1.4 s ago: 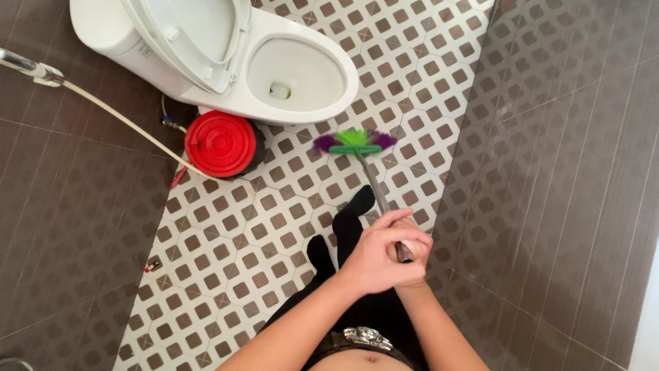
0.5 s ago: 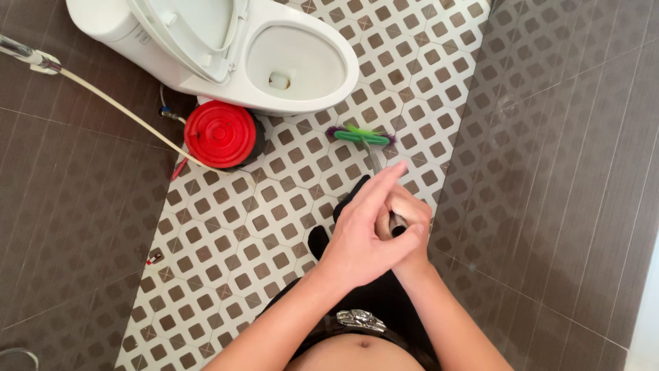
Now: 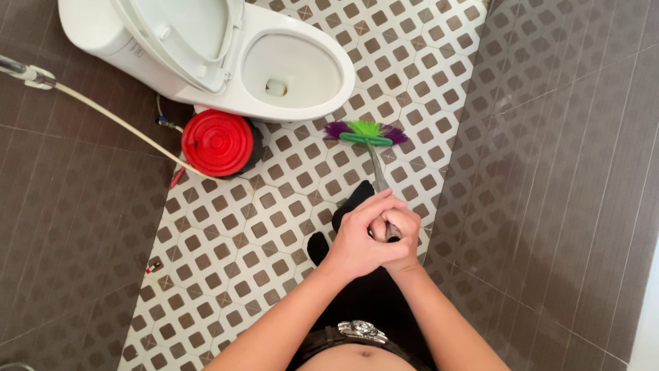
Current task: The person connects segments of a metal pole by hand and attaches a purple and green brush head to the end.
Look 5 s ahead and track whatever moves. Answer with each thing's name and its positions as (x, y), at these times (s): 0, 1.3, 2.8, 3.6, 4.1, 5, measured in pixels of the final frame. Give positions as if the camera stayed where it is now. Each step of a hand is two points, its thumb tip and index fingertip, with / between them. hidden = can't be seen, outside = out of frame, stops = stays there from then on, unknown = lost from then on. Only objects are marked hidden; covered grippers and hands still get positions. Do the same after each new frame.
green and purple broom with metal pole: (376, 165) (421, 184) outside outside outside outside
left hand: (404, 243)/(401, 204) (445, 260)/(455, 242) (595, 49)/(574, 22) outside outside outside
right hand: (374, 214)/(385, 224) (412, 230)/(422, 237) (534, 49)/(535, 49) outside outside outside

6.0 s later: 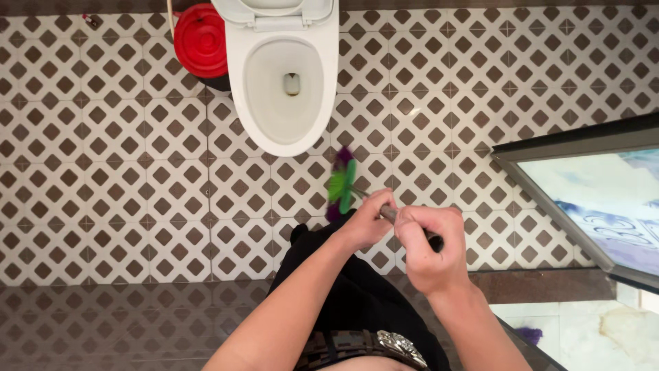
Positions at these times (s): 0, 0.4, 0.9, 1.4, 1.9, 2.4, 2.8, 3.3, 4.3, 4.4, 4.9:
green and purple broom with metal pole: (385, 210) (401, 212) (354, 211) (404, 215) (415, 225) (349, 204) (400, 195) (422, 193) (362, 196) (375, 196) (413, 209)
left hand: (396, 220)/(392, 212) (408, 223)/(403, 214) (366, 212)/(353, 212) (416, 224)/(405, 219) (413, 240)/(412, 228) (355, 211)/(349, 207) (409, 203)/(399, 202) (426, 206)/(422, 195) (375, 200)/(365, 199) (386, 204)/(377, 200) (421, 220)/(414, 210)
right hand: (403, 220)/(409, 238) (446, 240)/(459, 262) (412, 231)/(419, 248) (433, 248)/(449, 259) (498, 281)/(514, 288) (397, 213)/(412, 235) (446, 194)/(445, 225) (477, 189)/(481, 234) (406, 188)/(400, 214) (413, 189)/(412, 218) (436, 218)/(455, 254)

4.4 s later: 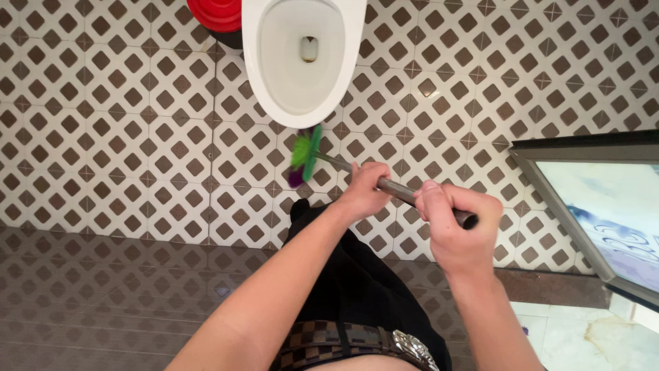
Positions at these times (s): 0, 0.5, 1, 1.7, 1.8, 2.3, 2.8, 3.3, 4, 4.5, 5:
green and purple broom with metal pole: (383, 183) (425, 204) (367, 206) (412, 179) (425, 177) (435, 157) (452, 104) (461, 99) (432, 213) (381, 238) (474, 183)
left hand: (392, 192)/(384, 186) (429, 214)/(424, 203) (365, 215)/(362, 207) (423, 192)/(410, 187) (435, 195)/(422, 187) (433, 186)/(436, 170) (436, 92)/(451, 80) (485, 118)/(556, 123) (477, 198)/(431, 178) (442, 217)/(421, 191) (465, 202)/(447, 189)
right hand: (431, 184)/(425, 217) (458, 224)/(473, 268) (429, 238)/(439, 264) (451, 183)/(445, 211) (450, 177)/(445, 199) (442, 150)/(456, 182) (477, 111)/(458, 128) (449, 149)/(442, 155) (395, 177)/(393, 180) (395, 186)/(399, 188) (415, 160)/(416, 161)

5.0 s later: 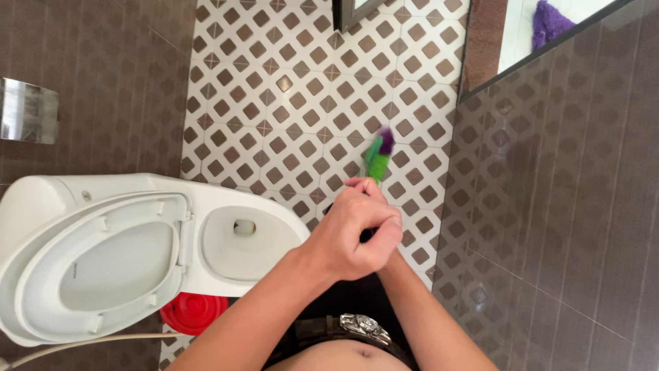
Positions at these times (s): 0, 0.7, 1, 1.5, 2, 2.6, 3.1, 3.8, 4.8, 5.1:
green and purple broom with metal pole: (375, 170) (364, 183) (368, 209) (364, 183) (313, 184) (411, 219) (358, 174) (367, 165) (336, 172) (298, 163)
left hand: (391, 229)/(378, 240) (300, 185)/(292, 213) (344, 182)/(331, 211) (333, 184)/(323, 207) (260, 186)/(252, 224) (389, 210)/(379, 228) (363, 203)/(350, 222) (343, 199)/(340, 217) (384, 222)/(358, 244) (377, 232)/(346, 250)
right hand: (351, 198)/(351, 196) (323, 202)/(329, 192) (359, 218)/(366, 206) (321, 194)/(334, 182) (309, 200)/(310, 178) (376, 216)/(375, 213) (338, 199)/(337, 189) (337, 196)/(338, 189) (333, 208)/(335, 201) (322, 189)/(308, 182)

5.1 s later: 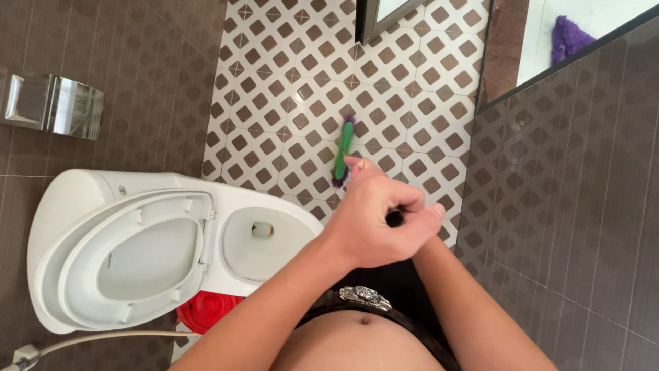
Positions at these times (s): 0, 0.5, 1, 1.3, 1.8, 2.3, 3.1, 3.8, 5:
green and purple broom with metal pole: (348, 155) (439, 202) (442, 201) (408, 208) (394, 187) (403, 177) (371, 67) outside outside
dark-framed door with blue patterned glass: (386, 13) (386, 13) (386, 13) (386, 13) (386, 13) (386, 13) (386, 13) (386, 13) outside
left hand: (436, 214)/(401, 233) (425, 225)/(406, 241) (449, 229)/(427, 241) (485, 244)/(454, 262) (489, 229)/(456, 241) (513, 228)/(477, 227) (407, 47)/(379, 81) outside outside
right hand: (363, 183)/(349, 176) (401, 222)/(405, 204) (402, 234)/(404, 230) (400, 218)/(406, 215) (385, 197)/(384, 190) (433, 193)/(412, 178) (466, 134)/(458, 132) outside outside

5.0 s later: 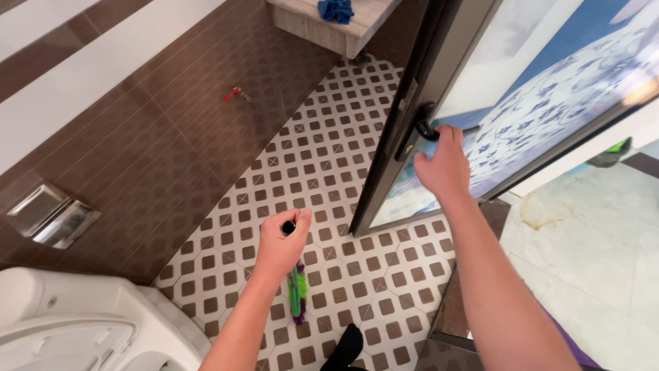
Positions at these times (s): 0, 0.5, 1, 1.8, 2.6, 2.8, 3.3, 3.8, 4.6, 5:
green and purple broom with metal pole: (295, 276) (300, 294) (308, 308) (394, 298) (376, 262) (364, 258) (322, 265) (274, 288) (216, 339) (240, 340)
dark-framed door with blue patterned glass: (505, 103) (521, 159) (628, 209) outside outside outside (393, 310) stops
left hand: (308, 211)/(299, 234) (336, 221)/(321, 241) (372, 234)/(352, 255) (413, 252)/(388, 270) (380, 228)/(361, 247) (365, 225)/(348, 246) (305, 237)/(291, 259) (259, 266)/(247, 292) (212, 369)/(211, 333) (270, 349)/(238, 322)
right hand: (422, 154)/(438, 128) (427, 220)/(438, 202) (475, 226)/(521, 205) (618, 293)/(658, 270) (633, 305)/(647, 272) (629, 297)/outside (574, 287)/(622, 272) (357, 287)/(363, 270) (220, 326)/(219, 329) (243, 328)/(241, 333)

